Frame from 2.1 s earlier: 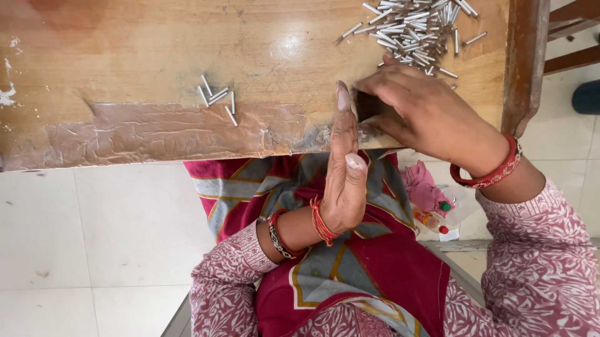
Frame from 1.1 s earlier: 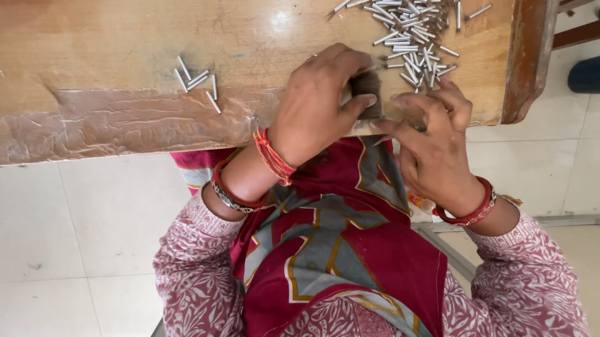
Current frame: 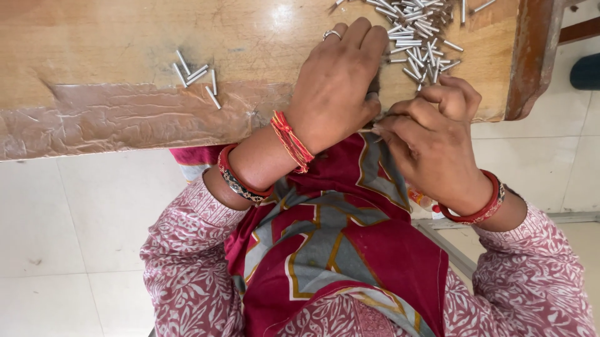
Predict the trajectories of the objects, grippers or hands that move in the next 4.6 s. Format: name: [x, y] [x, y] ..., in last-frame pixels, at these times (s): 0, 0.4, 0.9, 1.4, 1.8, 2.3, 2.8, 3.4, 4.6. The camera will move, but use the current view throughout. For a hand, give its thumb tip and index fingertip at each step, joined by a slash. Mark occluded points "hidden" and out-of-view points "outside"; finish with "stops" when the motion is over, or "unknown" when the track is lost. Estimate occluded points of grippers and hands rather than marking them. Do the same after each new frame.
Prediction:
bundle of dark brown bristles: [374, 84] [365, 72] stops
small silver metal tube: [214, 81] [214, 81] [214, 81] [214, 81] [214, 81] [300, 120] [385, 159] [375, 146] [378, 161]
left hand: [369, 97]/[376, 48] [359, 100]/[350, 66] [361, 148]/[359, 138] [371, 152]/[368, 151] [303, 113]/[297, 106] [314, 113]/[315, 91] [369, 151]/[369, 144] [360, 142]/[357, 133] [365, 157]/[361, 152]
right hand: [384, 132]/[385, 127] [385, 134]/[378, 123] [382, 150]/[377, 140] [385, 157]/[384, 141] [403, 147]/[388, 141] [393, 151]/[383, 141] [394, 162]/[395, 153] [384, 149]/[382, 136] [389, 163]/[383, 147]

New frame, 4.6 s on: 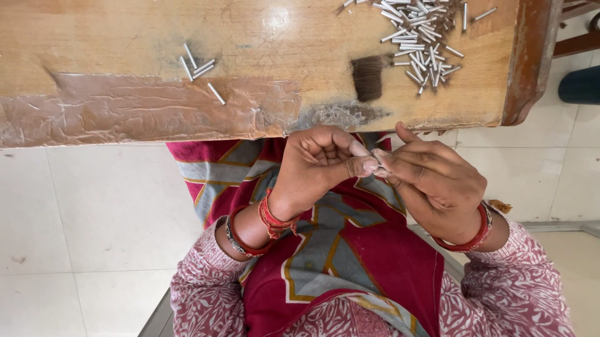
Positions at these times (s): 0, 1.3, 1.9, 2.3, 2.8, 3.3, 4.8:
bundle of dark brown bristles: [367, 78] [368, 90] [373, 84] [366, 78] stops
small silver metal tube: [203, 66] [203, 66] [203, 66] [203, 66] [203, 66] [203, 66] [376, 161]
left hand: [365, 162]/[362, 157] [369, 103]/[373, 64] [367, 97]/[371, 53] [357, 98]/[345, 66] [363, 148]/[358, 136] [369, 157]/[367, 155] [360, 151]/[359, 143]
right hand: [389, 168]/[383, 152] [387, 127]/[384, 123] [385, 132]/[382, 128] [383, 135]/[377, 124] [379, 151]/[378, 140] [385, 159]/[380, 140] [388, 164]/[387, 155]

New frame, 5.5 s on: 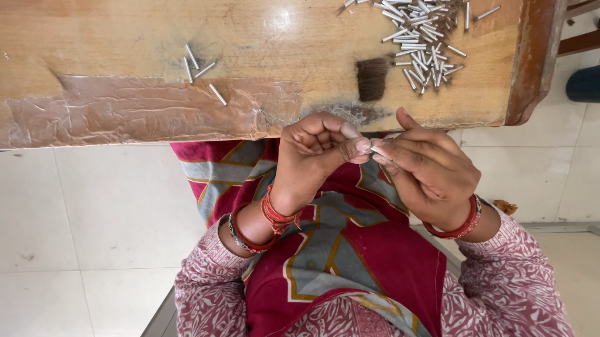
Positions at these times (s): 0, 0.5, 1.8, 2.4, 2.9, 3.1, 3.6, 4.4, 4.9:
bundle of dark brown bristles: [371, 80] [371, 80] [371, 80] [368, 91] [372, 93] [374, 93] [364, 77] stops
small silver metal tube: [374, 150] [376, 152] [376, 145] [396, 90] stops
left hand: [357, 143]/[354, 134] [361, 152]/[355, 140] [374, 145]/[366, 142] [367, 94]/[367, 82] [368, 103]/[376, 63] [370, 105]/[374, 64] [363, 94]/[360, 60] [365, 150]/[362, 142] [367, 158]/[371, 157]
right hand: [385, 153]/[380, 140] [379, 160]/[386, 135] [399, 151]/[391, 139] [408, 124]/[380, 116] [386, 128]/[384, 121] [384, 126]/[387, 124] [384, 135]/[380, 123] [382, 157]/[379, 147] [391, 160]/[380, 149]

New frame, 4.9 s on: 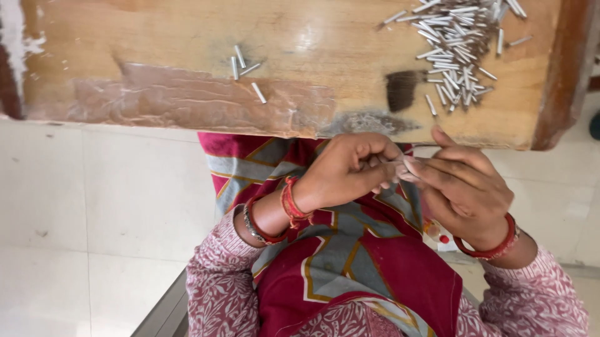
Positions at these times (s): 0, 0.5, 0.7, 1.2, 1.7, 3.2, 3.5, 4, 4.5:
bundle of dark brown bristles: [401, 91] [401, 91] [401, 91] [401, 91] [401, 91] [401, 91] [401, 91] [399, 104] [402, 104]
small silver metal tube: [259, 93] [259, 93] [293, 95] [408, 175] [403, 176] [404, 173] [421, 128] hidden hidden
left hand: [396, 167]/[399, 167] [248, 93]/[256, 87] [286, 101]/[285, 89] [393, 163]/[393, 158] [389, 165]/[392, 159] [390, 168]/[386, 163] [397, 129]/[397, 118] [399, 107]/[402, 94] [398, 115]/[407, 81]
right hand: [418, 171]/[410, 159] [422, 158]/[416, 149] [418, 161]/[412, 153] [414, 183]/[418, 173] [407, 181]/[412, 170] [411, 175]/[408, 159] [428, 138]/[431, 126] [437, 137]/[409, 130] [411, 137]/[412, 135]

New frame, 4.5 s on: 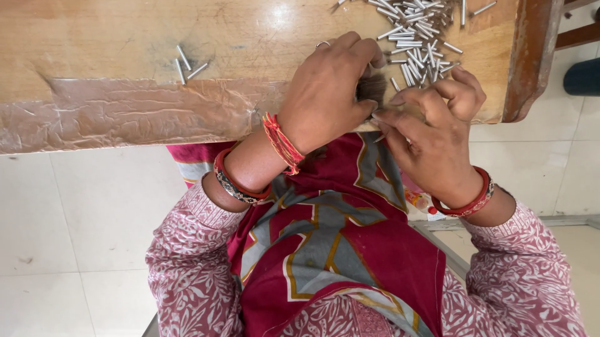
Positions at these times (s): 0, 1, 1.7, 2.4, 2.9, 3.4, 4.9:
bundle of dark brown bristles: [370, 89] [367, 73] stops
small silver metal tube: [197, 71] [197, 71] [197, 71] hidden hidden [386, 168] [377, 161]
left hand: [368, 100]/[373, 63] [343, 112]/[332, 96] [371, 155]/[364, 152] [233, 77]/[229, 74] [347, 144]/[355, 127] [370, 158]/[368, 154] [363, 157]/[362, 151]
right hand: [384, 122]/[384, 120] [379, 136]/[376, 128] [378, 164]/[382, 142] [396, 149]/[386, 142] [394, 156]/[387, 151] [391, 172]/[393, 160] [384, 162]/[384, 146]

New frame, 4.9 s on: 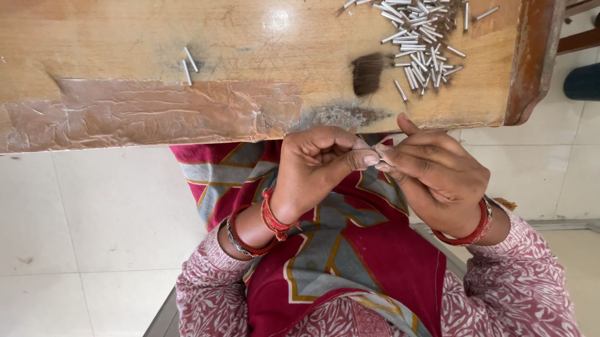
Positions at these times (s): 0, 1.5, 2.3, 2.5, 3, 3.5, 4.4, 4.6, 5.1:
bundle of dark brown bristles: [367, 74] [367, 74] [371, 81] [375, 97] [372, 102] [372, 100] [371, 83] [377, 85] [375, 92]
left hand: [364, 156]/[363, 149] [362, 157]/[360, 157] [358, 110]/[342, 53] [352, 96]/[350, 53] [369, 118]/[376, 88] [370, 109]/[371, 94] [344, 128]/[344, 66] [362, 143]/[349, 75] [345, 103]/[338, 38]
right hand: [385, 160]/[385, 144] [388, 163]/[379, 150] [374, 105]/[370, 55] [377, 120]/[373, 75] [384, 114]/[384, 95] [387, 114]/[389, 99] [397, 136]/[409, 62] [449, 140]/[422, 50] [464, 141]/[422, 39]

